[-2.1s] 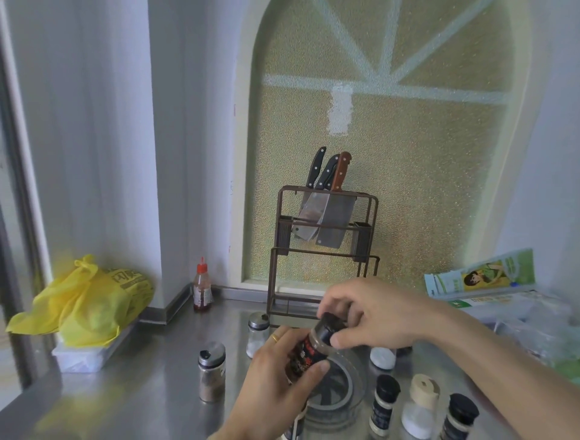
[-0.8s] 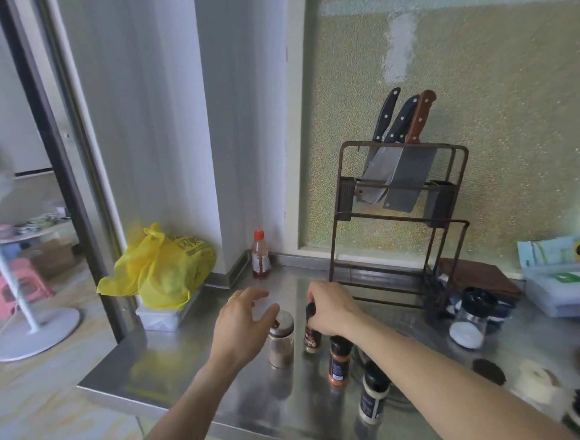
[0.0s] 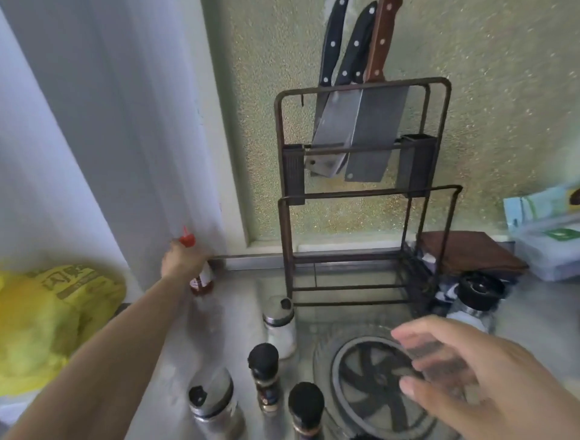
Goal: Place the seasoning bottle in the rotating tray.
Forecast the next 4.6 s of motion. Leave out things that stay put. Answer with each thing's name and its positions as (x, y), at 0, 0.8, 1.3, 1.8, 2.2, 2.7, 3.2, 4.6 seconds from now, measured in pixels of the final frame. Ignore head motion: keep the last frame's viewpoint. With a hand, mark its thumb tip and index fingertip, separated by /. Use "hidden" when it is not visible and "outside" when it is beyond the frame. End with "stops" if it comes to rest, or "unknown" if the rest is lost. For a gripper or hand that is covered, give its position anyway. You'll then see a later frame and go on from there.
sauce bottle with red nozzle: (197, 267) (386, 362) (370, 369) (373, 371) (366, 364) (394, 407) stops
glass salt grinder with black top: (474, 304) (474, 304) (474, 304) (479, 323) (473, 321) (422, 298) (387, 324) (403, 342)
steel-lidded shaker of white seasoning: (280, 327) (280, 327) (280, 327) (280, 327) (280, 327) (280, 327) (285, 333) (348, 397)
left hand: (209, 253)/(189, 255) (378, 296)/(350, 263) (353, 313)/(341, 294) (356, 320)/(341, 296) (359, 320)/(336, 290) (288, 294)/(278, 274) (292, 333)/(285, 295) (356, 373)/(337, 327)
right hand: (391, 382)/(385, 322) (550, 391)/(540, 349) (530, 333)/(535, 291) (455, 309)/(480, 284) (454, 305)/(481, 279) (404, 300)/(426, 261) (371, 322)/(382, 288) outside/(553, 389)

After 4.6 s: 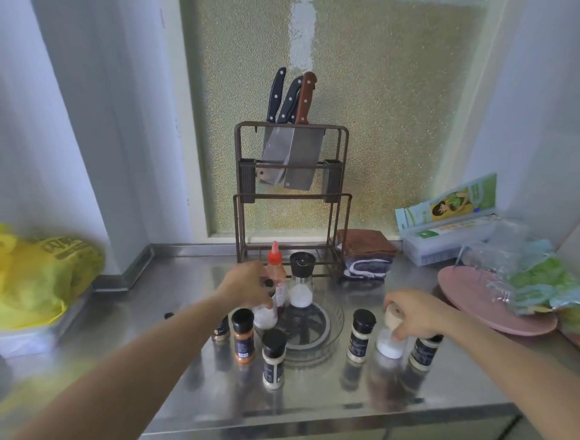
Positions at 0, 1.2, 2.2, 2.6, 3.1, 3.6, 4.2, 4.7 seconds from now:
salt shaker with beige cap: (391, 332) (321, 297) (322, 298) (330, 300) stops
steel-lidded shaker of brown seasoning: (181, 323) (181, 323) (283, 295) (284, 311) (279, 319) (270, 316) stops
black-capped bottle of pale seasoning: (360, 337) (360, 337) (360, 337) (360, 337) (359, 338) (313, 320) (303, 340) (303, 340)
black-capped bottle of orange seasoning: (243, 336) (243, 336) (243, 336) (243, 336) (243, 336) (244, 337) (248, 285) (327, 307)
left hand: (276, 303)/(268, 280) (202, 308)/(192, 285) (289, 295)/(291, 260) (281, 320)/(292, 286) (267, 313)/(289, 284) (244, 330)/(251, 309) (250, 281)/(249, 260) (329, 298)/(335, 280)
right hand: (395, 339)/(386, 310) (318, 293)/(331, 264) (322, 290)/(325, 271) (368, 304)/(369, 283) (355, 334)/(352, 313) (304, 312)/(312, 285) (325, 316)/(326, 289) (368, 342)/(364, 328)

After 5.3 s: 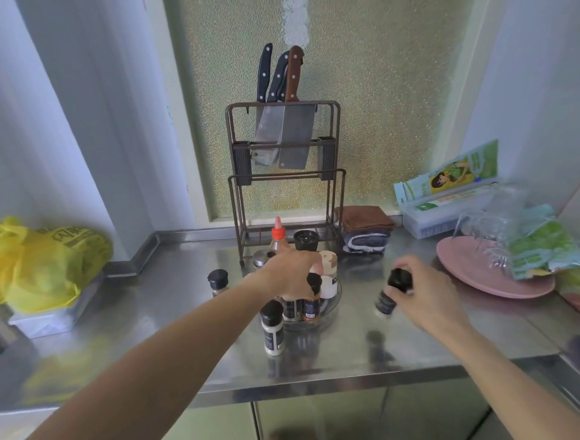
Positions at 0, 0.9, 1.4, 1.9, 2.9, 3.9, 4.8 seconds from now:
black-capped spice bottle with red and black label: (218, 283) (218, 291) (217, 293) (239, 228) (285, 262) (288, 269) (190, 257)
glass salt grinder with black top: (306, 243) (306, 243) (306, 243) (306, 243) (306, 243) (306, 243) (185, 225)
steel-lidded shaker of white seasoning: (263, 262) (263, 262) (263, 262) (263, 262) (263, 262) (263, 262) (111, 229)
salt shaker with beige cap: (327, 274) (327, 274) (327, 274) (327, 274) (327, 274) (327, 274) (221, 255)
steel-lidded shaker of brown seasoning: (258, 279) (258, 279) (258, 279) (258, 279) (258, 279) (258, 279) (130, 258)
black-capped bottle of pale seasoning: (291, 308) (291, 308) (291, 308) (291, 308) (291, 308) (291, 308) (134, 271)
black-capped bottle of orange seasoning: (312, 298) (295, 293) (295, 293) (295, 293) (295, 293) (295, 293) (180, 282)
black-capped bottle of pale seasoning: (392, 292) (318, 293) (316, 292) (316, 292) (316, 292) (316, 292) (206, 276)
black-capped bottle of white seasoning: (273, 327) (273, 327) (270, 334) (303, 242) (305, 264) (304, 265) (209, 251)
clear round rotating tray: (304, 305) (304, 305) (304, 305) (304, 305) (304, 305) (298, 303) (200, 293)
left hand: (313, 292)/(319, 270) (280, 261)/(282, 245) (224, 287)/(227, 271) (248, 226)/(239, 209) (292, 260)/(292, 257) (263, 302)/(259, 288) (160, 295)/(161, 281)
right hand: (387, 290)/(394, 270) (310, 293)/(313, 278) (259, 327)/(259, 311) (293, 237)/(304, 218) (297, 263)/(304, 252) (331, 295)/(328, 281) (237, 283)/(234, 273)

